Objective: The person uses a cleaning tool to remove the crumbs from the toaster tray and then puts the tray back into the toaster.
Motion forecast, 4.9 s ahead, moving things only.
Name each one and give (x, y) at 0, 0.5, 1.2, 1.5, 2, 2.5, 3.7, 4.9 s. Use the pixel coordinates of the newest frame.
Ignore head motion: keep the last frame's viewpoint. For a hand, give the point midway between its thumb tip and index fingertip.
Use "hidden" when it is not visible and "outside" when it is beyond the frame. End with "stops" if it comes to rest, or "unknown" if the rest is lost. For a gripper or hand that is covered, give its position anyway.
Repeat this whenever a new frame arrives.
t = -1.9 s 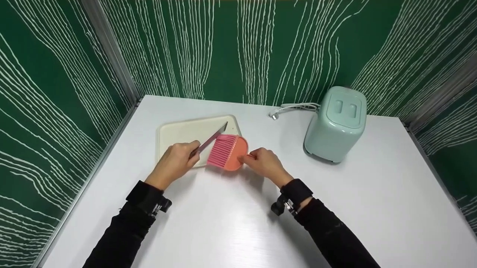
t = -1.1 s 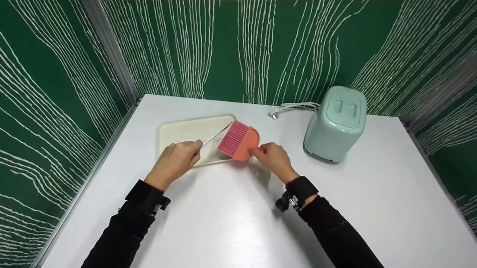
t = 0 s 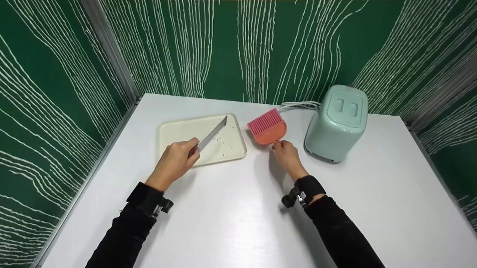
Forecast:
orange hand brush with pink bristles: (269, 130) (266, 137) (261, 138) stops
metal crumb tray with dark handle: (209, 137) (212, 137) (216, 137) (219, 135) (225, 132) (229, 131) (243, 131) (266, 137)
left hand: (205, 149) (208, 149) (215, 149) (218, 148) (224, 146) (230, 145) (248, 144) (274, 147)
right hand: (284, 144) (284, 143) (275, 147) (275, 148) (277, 149) (276, 149) (275, 146) (272, 146)

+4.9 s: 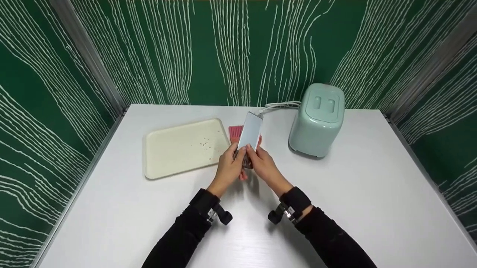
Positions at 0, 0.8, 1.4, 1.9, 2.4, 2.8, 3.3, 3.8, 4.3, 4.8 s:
metal crumb tray with dark handle: (249, 138) (257, 139) (265, 141) (276, 146) (284, 152) (290, 160) (299, 167) (306, 172) (308, 178) (308, 177)
left hand: (257, 147) (266, 149) (273, 149) (277, 140) (289, 131) (305, 126) (323, 120) (335, 118) stops
right hand: (255, 146) (263, 149) (272, 152) (282, 156) (291, 161) (298, 169) (307, 177) (315, 185) (316, 189) (315, 189)

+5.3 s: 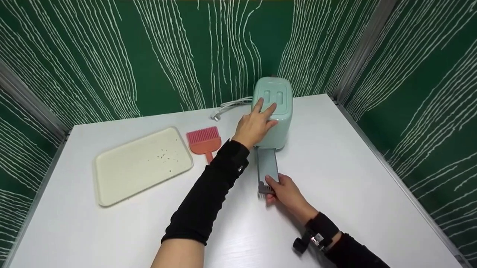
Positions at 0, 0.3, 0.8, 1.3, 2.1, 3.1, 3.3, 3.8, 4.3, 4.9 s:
metal crumb tray with dark handle: (268, 170) (266, 165) (266, 161) (266, 159) (265, 157) (266, 156) stops
right hand: (275, 178) (274, 174) (274, 166) (273, 162) (271, 160) (270, 164) (270, 163) (271, 164) (272, 163) (271, 158)

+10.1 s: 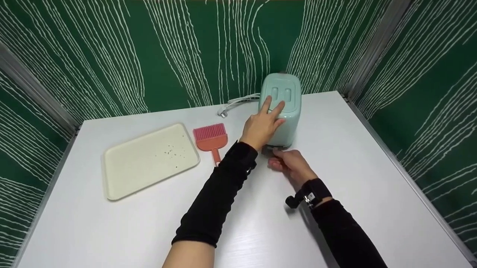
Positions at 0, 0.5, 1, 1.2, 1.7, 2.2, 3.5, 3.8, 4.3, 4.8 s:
metal crumb tray with dark handle: (273, 149) (272, 157) (273, 163) (272, 164) (272, 166) (274, 167) (272, 150) stops
right hand: (280, 153) (283, 166) (284, 177) (283, 180) (283, 184) (285, 184) (282, 152) (283, 150) stops

